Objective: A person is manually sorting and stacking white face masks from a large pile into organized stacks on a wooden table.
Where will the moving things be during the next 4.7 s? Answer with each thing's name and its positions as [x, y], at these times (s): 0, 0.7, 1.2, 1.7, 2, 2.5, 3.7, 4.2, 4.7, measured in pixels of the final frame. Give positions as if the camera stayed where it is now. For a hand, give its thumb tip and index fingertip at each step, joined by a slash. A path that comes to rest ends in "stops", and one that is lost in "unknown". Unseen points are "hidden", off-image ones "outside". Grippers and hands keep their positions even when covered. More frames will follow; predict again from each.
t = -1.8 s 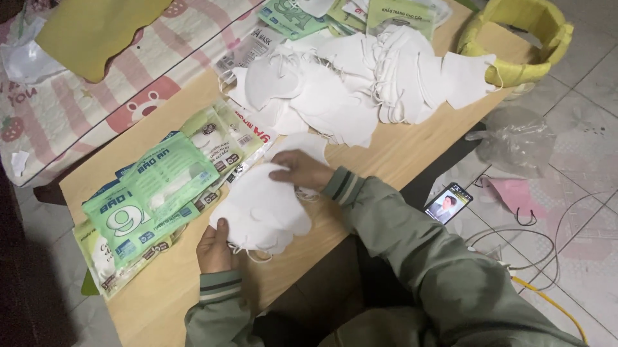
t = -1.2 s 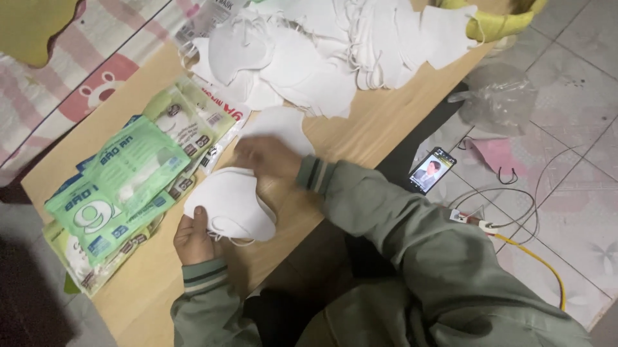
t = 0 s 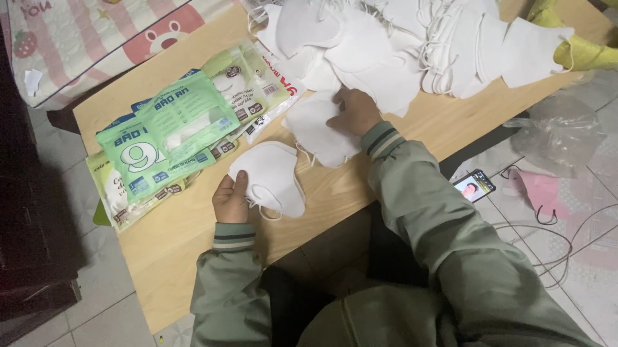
stack of white face masks: [269, 177] [268, 178] [272, 182] [269, 178] [270, 179] [269, 188] [274, 179] [282, 188] [280, 177]
white face mask: [322, 126] [314, 124] [270, 175] [268, 177] [269, 178] hidden hidden hidden hidden
white face mask: hidden hidden [316, 121] [316, 121] [316, 125] [283, 159] [270, 180] hidden hidden
white face mask: hidden hidden hidden hidden hidden hidden [320, 122] [287, 160] [280, 176]
left hand: [237, 175]/[237, 169] [236, 175]/[237, 169] [238, 175]/[237, 169] [234, 176]/[234, 169] [235, 175]/[236, 169] [236, 175]/[236, 170] [247, 173]/[222, 153] [251, 167]/[250, 162] [252, 167]/[255, 165]
right hand: [332, 122]/[337, 102] [329, 96]/[325, 88] [286, 145]/[286, 140] [331, 114]/[334, 94] [335, 118]/[337, 103] [304, 127]/[306, 117] [340, 111]/[343, 92] [301, 135]/[302, 125] [328, 102]/[328, 88]

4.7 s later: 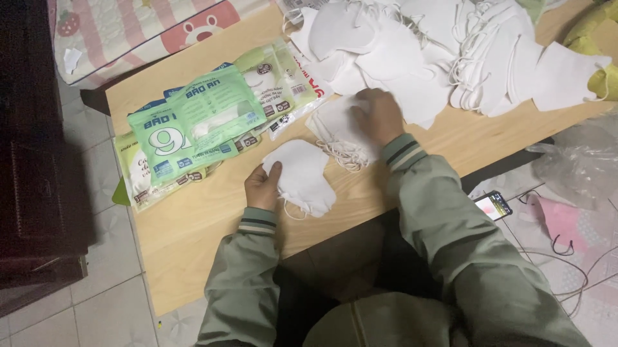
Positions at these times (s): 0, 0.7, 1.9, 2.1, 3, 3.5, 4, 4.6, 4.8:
white face mask: [340, 125] [347, 126] [295, 170] [297, 173] hidden hidden hidden hidden hidden
white face mask: hidden hidden [343, 126] [346, 125] [310, 151] [294, 173] [298, 173] [296, 175] hidden
white face mask: hidden hidden hidden hidden hidden hidden [344, 125] [333, 136] [311, 157]
left hand: [275, 164]/[276, 163] [270, 163]/[265, 158] [270, 167]/[244, 150] [273, 168]/[259, 149] [268, 160]/[266, 155] [268, 166]/[244, 149] [275, 168]/[271, 157] stops
right hand: [357, 108]/[357, 95] [371, 108]/[372, 98] [360, 108]/[365, 94] [364, 119]/[374, 99] [334, 126]/[328, 123] [343, 112]/[341, 105] [364, 118]/[370, 99] [341, 113]/[344, 105] [320, 132]/[322, 125]

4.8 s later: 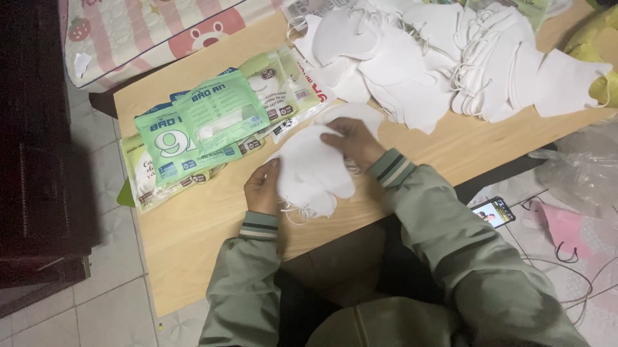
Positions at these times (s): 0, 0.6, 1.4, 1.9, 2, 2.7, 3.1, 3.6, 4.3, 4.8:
white face mask: [313, 162] [299, 178] [296, 179] hidden hidden hidden hidden hidden hidden hidden
white face mask: hidden [345, 132] [329, 139] [303, 170] [300, 171] [297, 176] hidden hidden hidden hidden
white face mask: hidden hidden hidden [350, 123] [350, 123] [346, 133] [312, 160] [298, 177] [297, 179] hidden
white face mask: hidden hidden hidden hidden hidden hidden hidden hidden [347, 127] [300, 177]
left hand: [273, 164]/[274, 161] [268, 167]/[269, 167] [266, 168]/[268, 166] [273, 169]/[271, 164] [268, 169]/[269, 163] [271, 172]/[248, 155] [265, 164]/[265, 159] [270, 170]/[256, 157] [266, 173]/[265, 164] [271, 164]/[267, 162]
right hand: [322, 138]/[324, 130] [361, 121]/[369, 101] [342, 124]/[343, 117] [313, 153]/[314, 145] [315, 149]/[317, 139] [365, 114]/[365, 104] [338, 128]/[334, 124] [338, 122]/[335, 119] [364, 107]/[365, 100] [312, 150]/[313, 144]

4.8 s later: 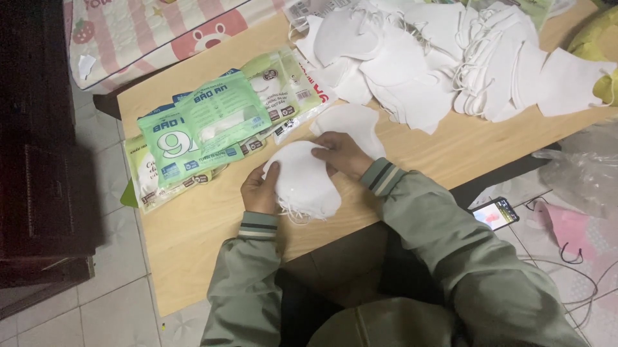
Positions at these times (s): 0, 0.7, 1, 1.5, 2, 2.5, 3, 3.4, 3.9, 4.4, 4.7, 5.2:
white face mask: [350, 125] [350, 125] [348, 132] [336, 134] [301, 175] [298, 176] [299, 177] hidden hidden hidden hidden hidden
white face mask: hidden hidden hidden hidden [349, 128] [349, 128] [344, 126] [302, 174] [301, 178] [300, 178] hidden hidden
white face mask: hidden hidden hidden hidden hidden hidden hidden [348, 127] [348, 127] [350, 125] [322, 146] [297, 176]
left hand: [273, 165]/[270, 163] [268, 167]/[266, 163] [268, 168]/[266, 165] [260, 166]/[261, 160] [269, 167]/[269, 159] [264, 171]/[248, 155] [266, 169]/[264, 158] [271, 166]/[264, 159] [273, 172]/[268, 162] [270, 172]/[267, 162] [266, 162]/[264, 160] [266, 165]/[266, 165]
right hand: [314, 151]/[315, 144] [365, 124]/[370, 105] [368, 114]/[369, 105] [361, 108]/[356, 104] [318, 147]/[315, 143] [363, 124]/[368, 104] [362, 104]/[360, 99] [315, 149]/[314, 141] [362, 122]/[368, 103] [363, 108]/[364, 97] [336, 130]/[336, 124] [327, 133]/[328, 121]

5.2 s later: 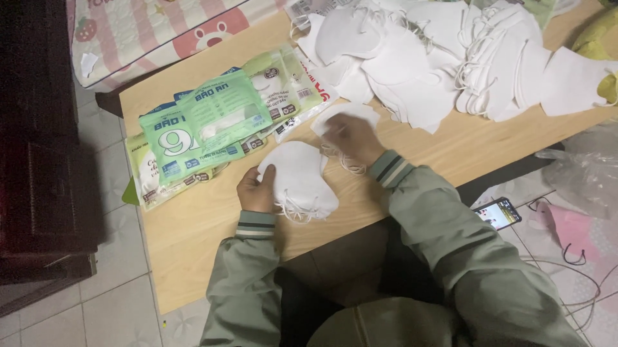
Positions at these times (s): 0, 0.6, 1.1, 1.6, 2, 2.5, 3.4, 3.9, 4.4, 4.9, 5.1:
white face mask: hidden [347, 133] [347, 133] [347, 120] [306, 165] [297, 171] hidden hidden hidden hidden hidden
white face mask: hidden hidden hidden hidden hidden [345, 135] [314, 156] [301, 174] [301, 174] hidden hidden
white face mask: hidden hidden hidden hidden hidden hidden hidden hidden [346, 131] [328, 138] [309, 171]
left hand: [266, 166]/[266, 166] [267, 167]/[265, 166] [259, 168]/[261, 167] [259, 169]/[261, 164] [270, 169]/[271, 161] [267, 168]/[249, 153] [270, 171]/[262, 160] [272, 171]/[263, 158] [272, 173]/[266, 162] stops
right hand: [327, 134]/[328, 121] [372, 116]/[372, 103] [371, 121]/[368, 111] [372, 99]/[370, 96] [330, 138]/[331, 131] [356, 120]/[358, 107] [335, 136]/[335, 128] [340, 125]/[341, 116] [362, 126]/[368, 111] [341, 124]/[341, 117] [314, 154]/[316, 142]

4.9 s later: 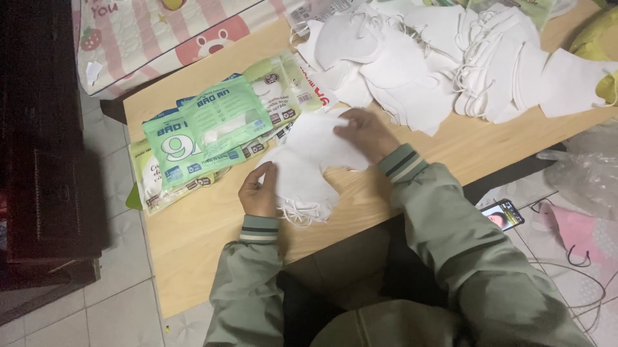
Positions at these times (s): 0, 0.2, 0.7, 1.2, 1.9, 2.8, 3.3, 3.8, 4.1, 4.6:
stack of white face masks: [300, 184] [305, 185] [298, 183] [288, 187] [280, 189] [279, 186] [284, 184] [283, 183] [302, 183] [299, 181]
white face mask: [326, 141] [307, 173] [298, 180] [288, 186] [278, 189] hidden hidden hidden hidden hidden
white face mask: hidden [348, 131] [348, 131] [348, 128] [354, 119] [281, 186] [287, 187] [288, 180] hidden hidden
white face mask: hidden hidden hidden hidden hidden [340, 133] [341, 132] [330, 125] [304, 162] [298, 174]
left hand: [270, 168]/[265, 163] [269, 168]/[265, 165] [261, 170]/[262, 167] [262, 174]/[251, 160] [255, 180]/[257, 170] [251, 176]/[249, 171] [255, 176]/[254, 172] [252, 175]/[247, 171] [264, 169]/[260, 159] [267, 169]/[256, 156]
right hand: [339, 127]/[340, 120] [312, 157]/[314, 144] [357, 128]/[364, 108] [355, 123]/[364, 105] [338, 114]/[342, 103] [342, 130]/[349, 114] [355, 127]/[352, 120] [333, 119]/[334, 97] [312, 145]/[312, 119] [342, 118]/[343, 102]

